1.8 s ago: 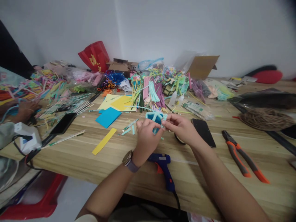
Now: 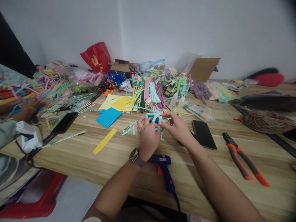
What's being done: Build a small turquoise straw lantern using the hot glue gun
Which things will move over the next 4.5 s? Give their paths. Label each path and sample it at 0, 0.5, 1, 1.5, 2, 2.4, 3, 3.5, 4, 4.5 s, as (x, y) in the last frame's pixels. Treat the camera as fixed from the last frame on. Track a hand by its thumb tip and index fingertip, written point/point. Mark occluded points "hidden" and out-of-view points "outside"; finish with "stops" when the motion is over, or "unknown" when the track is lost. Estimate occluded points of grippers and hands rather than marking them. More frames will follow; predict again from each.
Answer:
left hand: (159, 128)/(158, 129) (160, 128)/(158, 129) (157, 115)/(154, 113) (159, 116)/(156, 113) (157, 115)/(155, 112) (156, 115)/(154, 112) (156, 115)/(153, 112) (156, 115)/(152, 112) (148, 114)/(149, 112) unknown
right hand: (159, 123)/(162, 118) (159, 121)/(161, 121) (158, 121)/(160, 122) (158, 121)/(159, 122) (161, 127)/(159, 127) (158, 129)/(160, 133) stops

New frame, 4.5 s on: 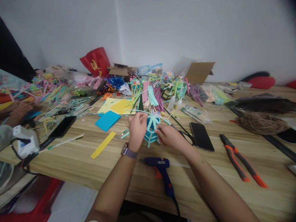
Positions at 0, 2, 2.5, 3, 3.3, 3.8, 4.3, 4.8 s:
black smartphone: (202, 136) (200, 134) (205, 132) (214, 131) (215, 131) (211, 133) stops
right hand: (156, 131)/(157, 135) (193, 137)/(204, 136) (204, 133)/(203, 131) (223, 129)/(207, 123) (226, 128)/(212, 121) (220, 128)/(206, 125) (223, 128)/(204, 125) (219, 127)/(205, 124)

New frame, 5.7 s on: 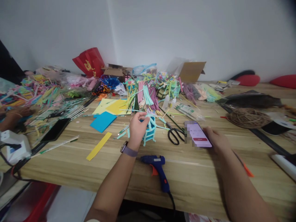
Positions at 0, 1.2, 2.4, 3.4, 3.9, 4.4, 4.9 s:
short turquoise straw piece: hidden hidden hidden (131, 126) (154, 124) (156, 118) (153, 122)
left hand: (148, 118)/(146, 114) (154, 117)/(153, 114) (145, 116)/(147, 117) (129, 130)/(131, 129) (153, 126)/(153, 126) (143, 121)/(144, 117) (147, 128)/(148, 117)
right hand: (205, 126)/(200, 132) (154, 130)/(157, 136) (160, 129)/(162, 133) (161, 122)/(162, 127) (153, 125)/(155, 128) (154, 120)/(157, 124) (153, 120)/(155, 124)

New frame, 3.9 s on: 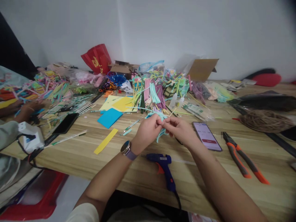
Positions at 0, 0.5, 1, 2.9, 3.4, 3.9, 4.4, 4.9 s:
short turquoise straw piece: (162, 123) (164, 117) (161, 121) hidden hidden hidden hidden hidden
left hand: (161, 125)/(161, 125) (150, 119)/(151, 115) (154, 126)/(155, 115) (159, 128)/(159, 120) (159, 128)/(158, 117) unknown

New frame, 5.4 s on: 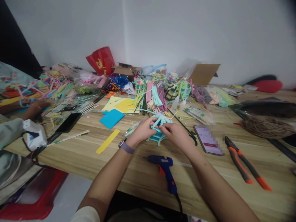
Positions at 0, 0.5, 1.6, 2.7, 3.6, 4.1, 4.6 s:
blue hot glue gun: (166, 168) (166, 168) (166, 168) (166, 168) (201, 155) (185, 139) (183, 141)
right hand: (161, 127)/(165, 135) (160, 124)/(165, 134) (163, 127)/(169, 135) (177, 148)/(181, 152) (196, 156)/(189, 156) (175, 139)/(175, 141) (172, 140)/(175, 146)

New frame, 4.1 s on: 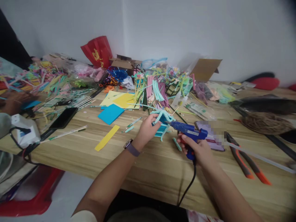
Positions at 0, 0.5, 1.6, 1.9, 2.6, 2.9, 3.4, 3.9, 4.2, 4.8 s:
blue hot glue gun: (191, 136) (188, 137) (187, 137) (188, 137) (191, 134) (193, 133) (186, 130) stops
right hand: (180, 135)/(178, 137) (176, 137)/(179, 143) (176, 137)/(181, 145) (177, 137)/(182, 145) unknown

